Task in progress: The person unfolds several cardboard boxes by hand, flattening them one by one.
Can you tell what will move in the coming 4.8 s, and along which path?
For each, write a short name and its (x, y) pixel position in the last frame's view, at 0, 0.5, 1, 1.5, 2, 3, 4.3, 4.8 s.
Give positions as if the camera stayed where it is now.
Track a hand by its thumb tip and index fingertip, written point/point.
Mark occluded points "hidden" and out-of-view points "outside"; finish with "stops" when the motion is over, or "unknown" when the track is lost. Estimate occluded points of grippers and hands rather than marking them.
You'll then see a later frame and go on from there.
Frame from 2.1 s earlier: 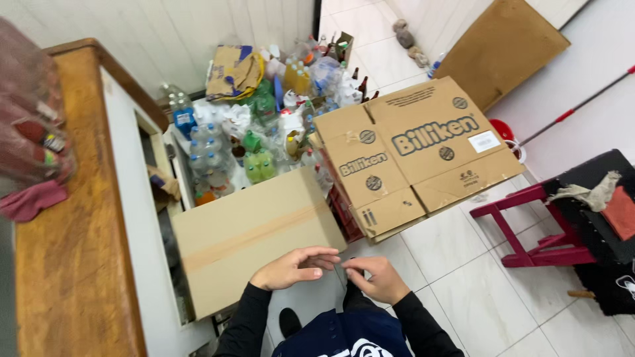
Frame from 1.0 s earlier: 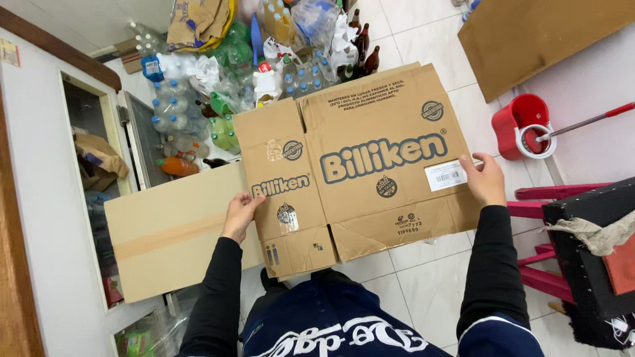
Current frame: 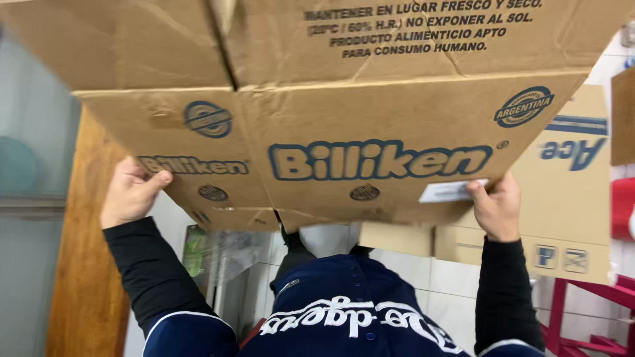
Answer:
brown Billiken cardboard box: (332, 119) (200, 142) (228, 143) (180, 134) (166, 125) (188, 132) (227, 142) (227, 144)
left hand: (169, 177)/(171, 156) (138, 169)/(133, 148) (193, 190)/(188, 168) (179, 204)/(193, 174) (181, 175)/(185, 140) (193, 182)/(188, 133) (187, 26)/(218, 45) (230, 88)/(233, 69)
right hand: (475, 181)/(483, 159) (318, 164)/(342, 138) (309, 146)/(333, 124) (260, 185)/(254, 147) (232, 219)/(233, 215) (236, 118)/(253, 105) (245, 84)/(261, 65) (257, 82)/(270, 64)

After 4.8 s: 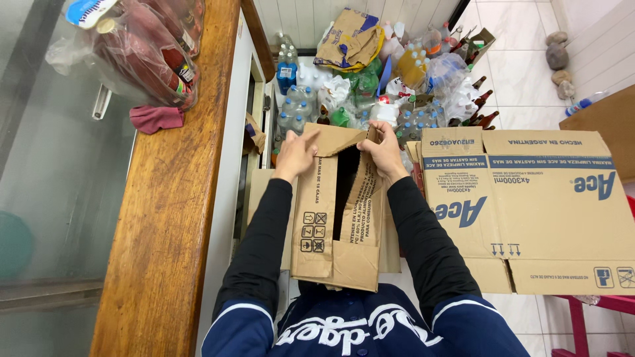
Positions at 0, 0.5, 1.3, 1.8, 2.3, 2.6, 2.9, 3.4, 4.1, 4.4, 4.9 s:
brown Billiken cardboard box: (339, 206) (356, 215) (350, 213) (357, 218) (348, 214) (362, 194) (360, 140) (340, 171) (339, 198) stops
left hand: (320, 150)/(323, 131) (330, 162)/(349, 155) (358, 159)/(368, 149) (336, 165)/(334, 153) (302, 181)/(311, 195) (320, 166)/(319, 166) (295, 155)/(300, 139) (288, 187)/(289, 164) (315, 218)/(296, 196) (320, 240)/(303, 193) (327, 238)/(310, 192)
right hand: (359, 144)/(371, 127) (370, 150)/(377, 131) (369, 149)/(377, 131) (347, 159)/(362, 138) (400, 179)/(388, 196) (400, 166)/(381, 181) (426, 149)/(398, 146) (399, 208)/(381, 165) (369, 237)/(369, 211) (373, 284)/(357, 248) (348, 232)/(356, 206)

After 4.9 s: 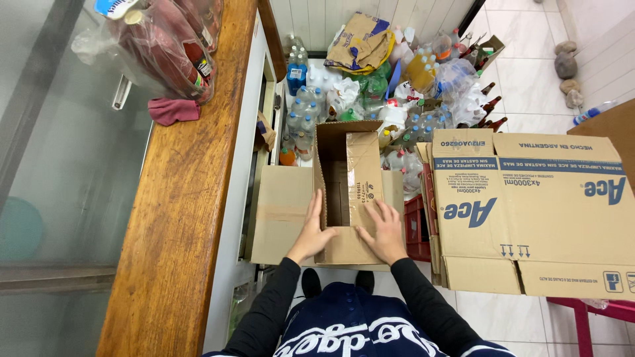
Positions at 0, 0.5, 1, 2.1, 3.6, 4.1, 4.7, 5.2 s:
left hand: (338, 233)/(322, 187) (334, 245)/(322, 199) (359, 235)/(338, 210) (346, 106)/(338, 137) (354, 151)/(318, 129) (349, 149)/(318, 125) (346, 145)/(322, 125) (364, 145)/(328, 128)
right hand: (357, 229)/(366, 204) (348, 198)/(358, 175) (346, 155)/(353, 117) (360, 153)/(375, 145) (366, 158)/(379, 145) (364, 160)/(377, 146) (362, 164)/(375, 150) (362, 164)/(374, 150)

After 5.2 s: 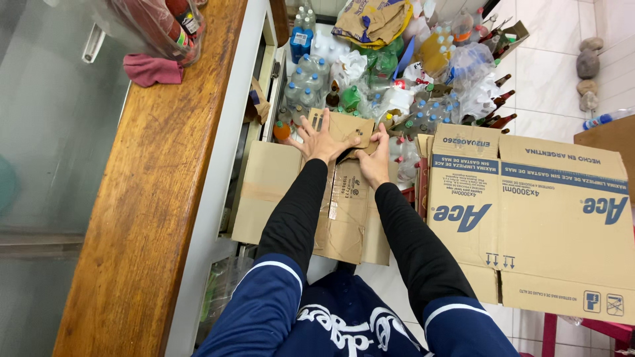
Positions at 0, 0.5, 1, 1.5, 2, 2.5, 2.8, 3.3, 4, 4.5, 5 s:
brown Billiken cardboard box: (342, 190) (342, 191) (340, 191) (341, 192) (318, 195) (319, 194) (304, 150) (153, 159) (141, 116) (128, 101) (141, 109)
left hand: (362, 135)/(326, 110) (354, 138)/(320, 102) (351, 134)/(322, 106) (338, 215)/(325, 169) (236, 198)/(224, 199) (217, 229)/(226, 213) (131, 316)/(142, 235) (115, 354)/(8, 326) (144, 239)/(59, 233) (140, 216)/(51, 207) (157, 224)/(91, 212)
right hand: (358, 154)/(373, 140) (360, 155)/(370, 140) (351, 142)/(367, 121) (354, 143)/(366, 124) (361, 193)/(375, 188) (396, 215)/(393, 186) (426, 180)/(418, 139) (199, 125)/(194, 90) (140, 72)/(159, 53) (251, 199)/(247, 181) (307, 239)/(304, 235)

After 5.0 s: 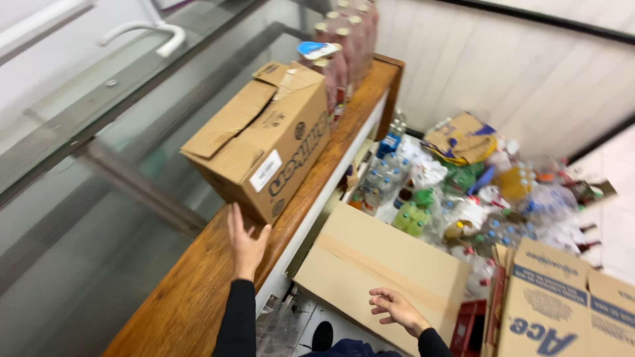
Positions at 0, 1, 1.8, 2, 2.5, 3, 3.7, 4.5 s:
Ace cardboard box with blue print: (568, 305) (568, 305) outside outside outside (473, 237) (415, 238) (480, 230)
left hand: (273, 230)/(237, 204) (519, 327)/(524, 316) (514, 320)/(500, 308) (514, 317)/(502, 309) (448, 272)/(439, 257) (324, 238)/(319, 211) (303, 266)/(307, 243) (394, 281)/(410, 245)
right hand: (375, 297)/(370, 294) outside outside outside outside (518, 319)/(558, 312) (465, 268)/(487, 251) (446, 319)/(454, 277)

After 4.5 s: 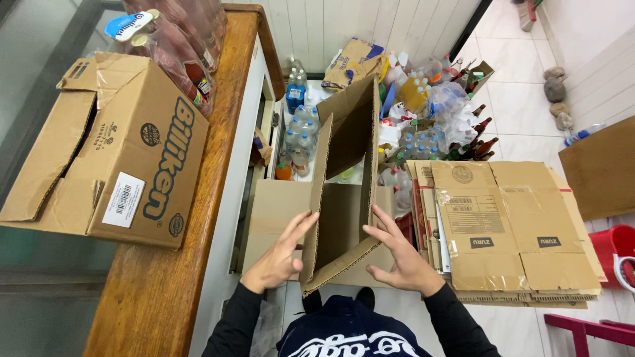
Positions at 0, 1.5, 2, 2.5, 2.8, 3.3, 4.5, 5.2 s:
Ace cardboard box with blue print: (345, 193) (351, 201) (356, 204) (355, 207) (354, 206) (357, 206) (363, 203) (367, 207)
left hand: (298, 267)/(316, 213) (305, 235)/(301, 209) (326, 229)/(320, 204) (352, 226)/(353, 201) (352, 192)/(353, 180) (349, 148)/(345, 143) (360, 123)/(350, 94) (365, 119)/(348, 103)
right hand: (370, 264)/(362, 226) (363, 253)/(372, 266) (365, 248)/(351, 231) (363, 251)/(350, 240) (370, 227)/(356, 220) (355, 145)/(376, 142) (358, 149)/(371, 126) (369, 146)/(381, 129)

